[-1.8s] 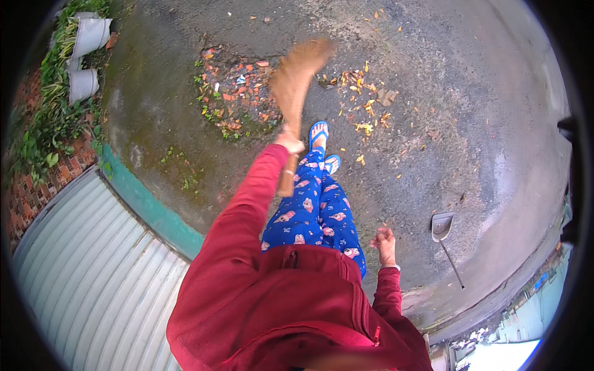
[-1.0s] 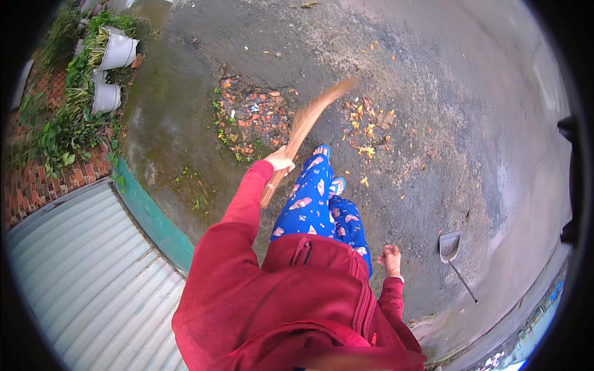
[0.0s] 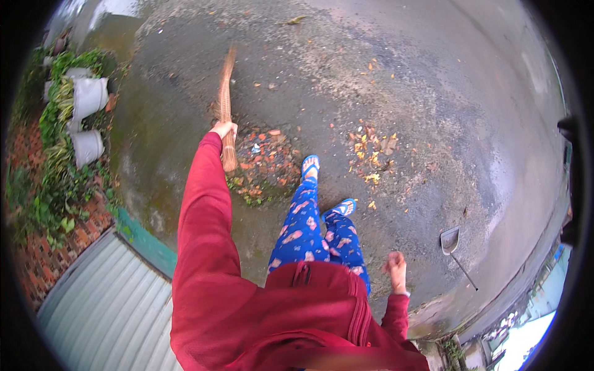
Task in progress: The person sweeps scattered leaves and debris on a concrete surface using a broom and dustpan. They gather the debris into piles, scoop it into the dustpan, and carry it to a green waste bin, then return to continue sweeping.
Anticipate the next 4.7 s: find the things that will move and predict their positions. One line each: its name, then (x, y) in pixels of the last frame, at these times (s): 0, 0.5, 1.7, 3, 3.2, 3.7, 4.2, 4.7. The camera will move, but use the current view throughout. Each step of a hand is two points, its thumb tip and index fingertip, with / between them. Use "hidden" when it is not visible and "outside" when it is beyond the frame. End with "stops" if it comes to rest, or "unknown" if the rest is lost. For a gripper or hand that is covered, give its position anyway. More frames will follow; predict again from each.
straw broom: (225, 104) (344, 142) (286, 48) (320, 86) (330, 73) (347, 82) (362, 125) (345, 105)
left hand: (235, 131)/(235, 129) (330, 178)/(328, 153) (284, 82)/(278, 67) (286, 117)/(295, 95) (289, 99)/(300, 77) (297, 91)/(311, 75) (325, 150)/(332, 125) (312, 124)/(312, 121)
right hand: (390, 258)/(389, 257) (385, 253)/(385, 252) (373, 229)/(373, 230) (348, 218)/(349, 215) (343, 234)/(344, 232) (301, 256)/(302, 254) (289, 257)/(290, 255) (302, 256)/(303, 254)

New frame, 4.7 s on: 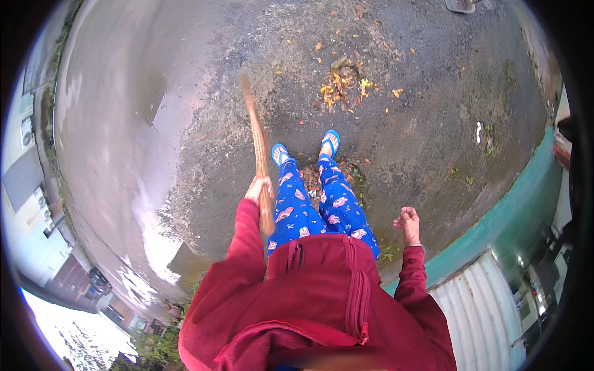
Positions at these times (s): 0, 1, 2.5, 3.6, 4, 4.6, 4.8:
straw broom: (259, 144) (331, 105) (448, 177) (456, 99) (459, 97) (483, 85) (481, 64)
left hand: (269, 181)/(270, 175) (316, 178)/(316, 156) (282, 130)/(284, 119) (239, 202)/(239, 193) (322, 122)/(324, 114) (338, 99)/(337, 93) (370, 74)/(369, 68)
right hand: (402, 214)/(401, 211) (359, 225)/(359, 221) (417, 189)/(416, 190) (429, 134)/(429, 135) (457, 164)/(456, 160) (470, 126)/(470, 127) (492, 126)/(491, 125)

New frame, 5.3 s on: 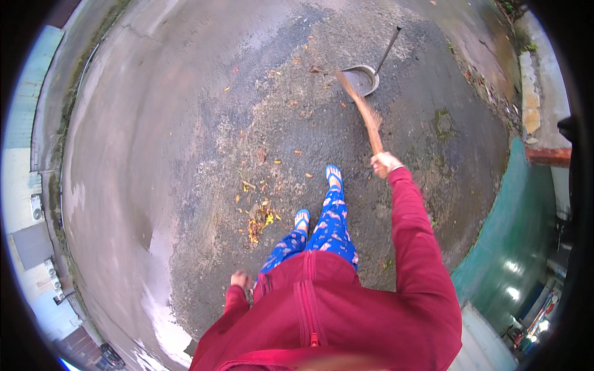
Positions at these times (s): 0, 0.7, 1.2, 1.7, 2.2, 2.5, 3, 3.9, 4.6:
straw broom: (369, 119) (347, 68) (335, 93) (335, 50) (335, 65) (331, 52) (319, 70) (309, 99) (274, 155)
left hand: (245, 275)/(245, 268) (277, 249)/(273, 242) (296, 279)/(295, 274) (314, 282)/(308, 279) (307, 253)/(304, 245) (314, 265)/(309, 258) (315, 240)/(312, 232) (307, 270)/(303, 262) (317, 282)/(317, 278)
right hand: (371, 161)/(373, 161) (380, 104)/(380, 103) (402, 106)/(395, 104) (360, 80)/(361, 80) (410, 73)/(401, 70) (365, 76)/(368, 75) (393, 65)/(387, 62) (352, 130)/(350, 127) (360, 158)/(353, 150)

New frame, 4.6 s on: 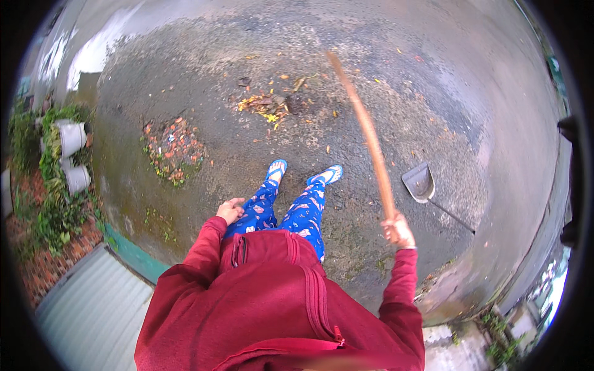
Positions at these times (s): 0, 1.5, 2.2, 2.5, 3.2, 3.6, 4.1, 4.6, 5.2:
straw broom: (368, 132) (323, 186) (369, 202) (344, 193) (440, 192) (451, 193) (376, 169) (429, 194) (331, 160)
gray long-handled dustpan: (420, 185) (420, 185) (420, 185) (420, 185) (420, 185) (420, 185) (418, 183) (427, 211) (417, 234)
left hand: (240, 208)/(242, 204) (201, 206)/(199, 216) (203, 189)/(200, 200) (297, 190)/(289, 191) (418, 205)/(415, 201) (437, 201)/(434, 195) (366, 197)/(361, 183) (417, 213)/(417, 198) (340, 192)/(329, 177)
right hand: (383, 223)/(386, 212) (297, 235)/(298, 233) (332, 219)/(331, 221) (320, 236)/(317, 235) (453, 243)/(453, 253) (454, 222)/(452, 222) (457, 223)/(458, 222) (469, 271)/(468, 268) (465, 272)/(458, 274)

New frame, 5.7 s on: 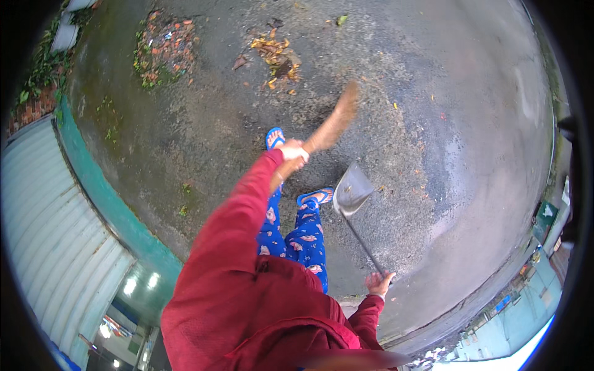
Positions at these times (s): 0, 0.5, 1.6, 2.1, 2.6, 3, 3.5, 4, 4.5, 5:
straw broom: (320, 137) (272, 113) (275, 113) (265, 99) (261, 84) (331, 70) (292, 87) (269, 122) (318, 118) (329, 110)
gray long-handled dustpan: (353, 192) (352, 125) (342, 73) (330, 53) (328, 51) (337, 58) (332, 58) (336, 54) (358, 58) (358, 56)
pile of fallen leaves: (276, 58) (276, 58) (276, 58) (276, 58) (280, 59) (332, 51) (331, 53) (333, 48) (355, 54) (355, 53)
left hand: (307, 160)/(309, 154) (263, 142)/(265, 133) (323, 125)/(310, 125) (315, 132)/(298, 131) (291, 111)/(266, 104) (360, 115)/(335, 102) (324, 124)/(301, 113) (308, 178)/(285, 167) (364, 148)/(357, 145) (364, 164)/(348, 153)
right hand: (395, 274)/(385, 272) (429, 205)/(418, 207) (409, 50)/(406, 57) (390, 27)/(393, 32) (390, 24)/(393, 28) (385, 31)/(388, 34) (400, 37)/(401, 41) (415, 33)/(413, 37) (424, 41)/(425, 43) (422, 35)/(423, 36)

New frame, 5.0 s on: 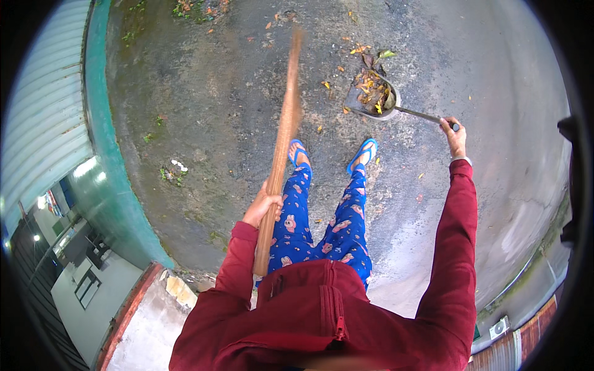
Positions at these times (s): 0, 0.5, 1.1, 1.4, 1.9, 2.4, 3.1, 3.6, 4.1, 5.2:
straw broom: (284, 134) (349, 139) (304, 56) (365, 103) (376, 106) (276, 160) (381, 178) (372, 172) (360, 177) (263, 231)
gray long-handled dustpan: (374, 96) (388, 97) (419, 98) (422, 100) (425, 102) (422, 104) (407, 125) (404, 129) (421, 133) (376, 123)
pile of fallen leaves: (374, 91) (377, 94) (407, 95) (407, 97) (406, 97) (405, 98) (399, 112) (394, 113) (402, 113) (374, 101)
left hand: (280, 203)/(276, 183) (339, 208)/(332, 180) (318, 86)/(307, 75) (344, 154)/(340, 124) (368, 153)/(358, 124) (293, 212)/(285, 201) (377, 234)/(370, 206) (394, 217)/(375, 201) (389, 212)/(369, 197) (285, 228)/(287, 229)
right hand: (442, 120)/(442, 122) (449, 122)/(449, 124) (467, 151)/(463, 153) (462, 138)/(460, 140) (461, 136)/(460, 139) (480, 144)/(478, 145) (468, 137)/(468, 138) (463, 130)/(464, 130) (482, 132)/(480, 131) (467, 109)/(464, 112)

